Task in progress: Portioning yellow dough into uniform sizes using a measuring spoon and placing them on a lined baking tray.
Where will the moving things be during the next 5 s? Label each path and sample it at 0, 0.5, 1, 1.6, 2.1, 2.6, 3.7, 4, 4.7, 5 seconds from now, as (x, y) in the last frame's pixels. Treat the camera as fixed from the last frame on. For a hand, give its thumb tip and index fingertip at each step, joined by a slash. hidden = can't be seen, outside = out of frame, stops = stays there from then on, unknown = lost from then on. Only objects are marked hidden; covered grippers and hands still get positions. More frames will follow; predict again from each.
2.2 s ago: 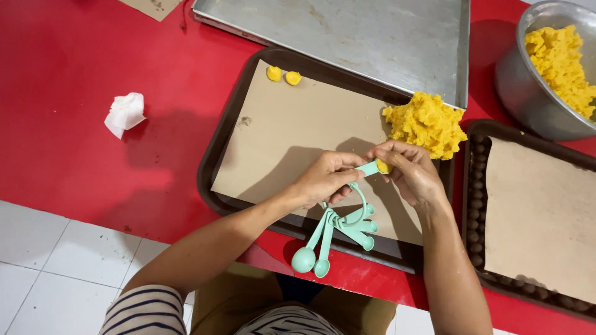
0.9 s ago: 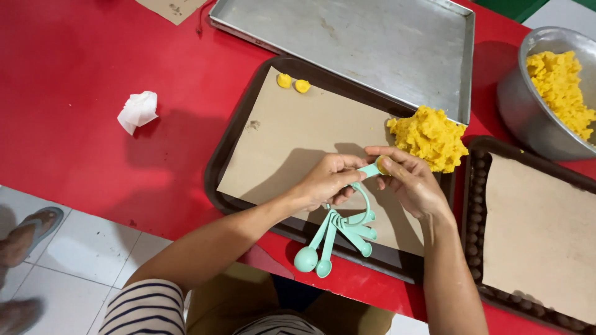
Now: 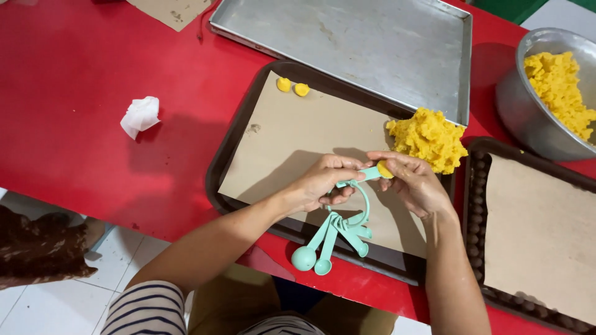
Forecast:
small yellow dough portion: (385, 169) (382, 166) (380, 163) (375, 162) (379, 162) (362, 159) (319, 94) stops
left hand: (362, 175)/(368, 172) (361, 175)/(366, 176) (360, 173)/(365, 171) (358, 174)/(365, 167) (359, 178)/(367, 169) (348, 170)/(354, 168) (347, 166)/(351, 166) (348, 170)/(348, 170) (349, 172)/(352, 175) (350, 172)/(350, 176)
right hand: (390, 162)/(374, 157) (375, 165)/(370, 158) (386, 156)/(378, 140) (376, 157)/(366, 145) (373, 169)/(374, 153) (363, 163)/(354, 153) (338, 102)/(339, 81) (428, 117)/(439, 99) (421, 116)/(413, 116) (445, 119)/(417, 117)

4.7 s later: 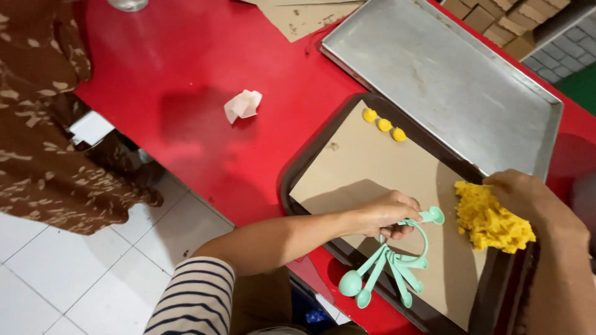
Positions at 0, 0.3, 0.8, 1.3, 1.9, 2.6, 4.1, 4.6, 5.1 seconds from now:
small yellow dough portion: hidden hidden hidden (515, 207) (450, 216) (442, 214) (451, 215) (450, 218) (454, 221)
left hand: (418, 219)/(420, 223) (418, 218)/(418, 223) (421, 219)/(418, 222) (425, 221)/(427, 223) (426, 221)/(426, 216) (426, 222)/(429, 216) (432, 220)/(431, 212) (434, 222)/(436, 214) (433, 224)/(438, 219)
right hand: (498, 187)/(487, 184) (523, 198)/(490, 186) (509, 201)/(510, 195) (513, 218)/(517, 203) (452, 219)/(457, 210) (445, 218)/(442, 210) (458, 215)/(452, 199) (454, 216)/(448, 200) (466, 216)/(450, 206)

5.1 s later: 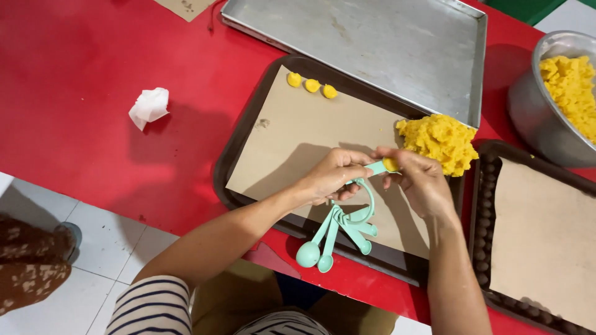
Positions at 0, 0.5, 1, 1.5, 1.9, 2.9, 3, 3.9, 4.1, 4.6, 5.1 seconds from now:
small yellow dough portion: (390, 164) (392, 167) (392, 164) (388, 158) (390, 158) (385, 159) (383, 158) (387, 158) (383, 152) stops
left hand: (370, 173)/(377, 166) (373, 176)/(381, 170) (370, 173)/(377, 166) (370, 173)/(375, 166) (371, 174)/(377, 169) (367, 172)/(370, 164) (366, 171)/(369, 163) (366, 171)/(370, 162) (365, 165)/(369, 159) (364, 161)/(367, 158) (366, 160)/(368, 157)
right hand: (399, 155)/(384, 150) (398, 154)/(383, 149) (399, 154)/(382, 148) (390, 158)/(386, 136) (389, 161)/(386, 142) (386, 167)/(390, 149) (385, 166)/(390, 151) (441, 150)/(441, 134) (395, 168)/(395, 148) (385, 169)/(397, 131) (383, 160)/(382, 141)

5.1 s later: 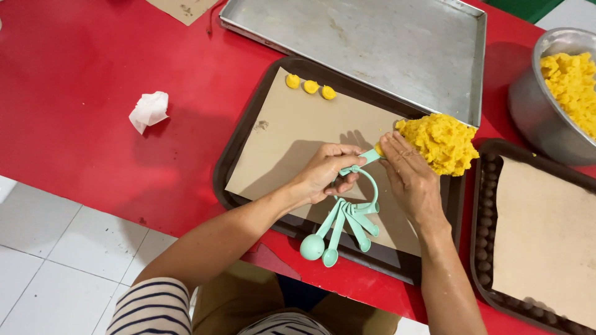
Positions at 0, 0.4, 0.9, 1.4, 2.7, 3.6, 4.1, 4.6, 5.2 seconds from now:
mint green measuring spoon set: (346, 207) (345, 206) (342, 212) (335, 217) stops
small yellow dough portion: (380, 149) (381, 148) (380, 156) (389, 164) (371, 122) (344, 99) stops
left hand: (364, 159)/(366, 156) (364, 160)/(367, 157) (364, 169)/(367, 164) (370, 177)/(375, 170) (359, 174)/(364, 171) stops
right hand: (381, 159)/(380, 141) (381, 162)/(378, 137) (382, 165)/(379, 146) (384, 172)/(383, 154) (366, 131)/(369, 105) (399, 101)/(396, 88) (446, 137)/(454, 120) (461, 135)/(460, 119) (469, 137)/(470, 123)

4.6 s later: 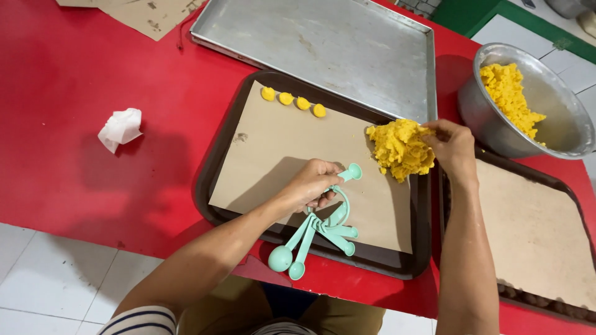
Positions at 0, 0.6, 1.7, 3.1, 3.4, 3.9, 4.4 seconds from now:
small yellow dough portion: (426, 131) (430, 134) hidden (363, 167) stops
right hand: (424, 139)/(423, 125) (431, 140)/(432, 128) (358, 173)/(350, 166) (373, 165)/(371, 157) (406, 146)/(408, 140) (359, 165)/(363, 157) (368, 167)/(365, 161)

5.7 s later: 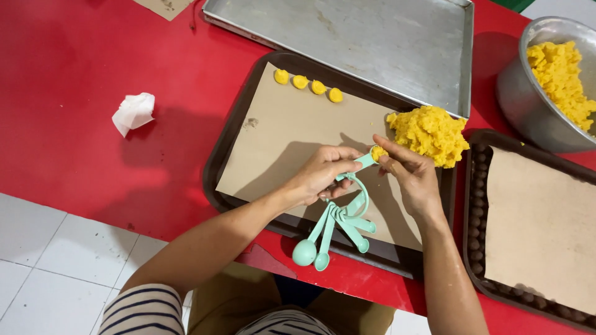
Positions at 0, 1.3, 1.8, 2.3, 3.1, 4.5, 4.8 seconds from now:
mint green measuring spoon set: (339, 211) (340, 207) (337, 211) (338, 207) (337, 202) (338, 198) (338, 197)
small yellow dough portion: (379, 153) (375, 144) (384, 159) (381, 152) (376, 142) (367, 137) (371, 137)
left hand: (358, 164)/(363, 160) (354, 156)/(361, 155) (358, 166)/(363, 162) (356, 158)/(363, 154) (356, 157)/(361, 150) (352, 152)/(357, 146) (354, 151)/(360, 147)
right hand: (381, 158)/(381, 136) (381, 159)/(382, 131) (370, 175)/(370, 143) (372, 165)/(368, 131) (377, 166)/(365, 128) (377, 185)/(370, 123) (376, 181)/(379, 120)

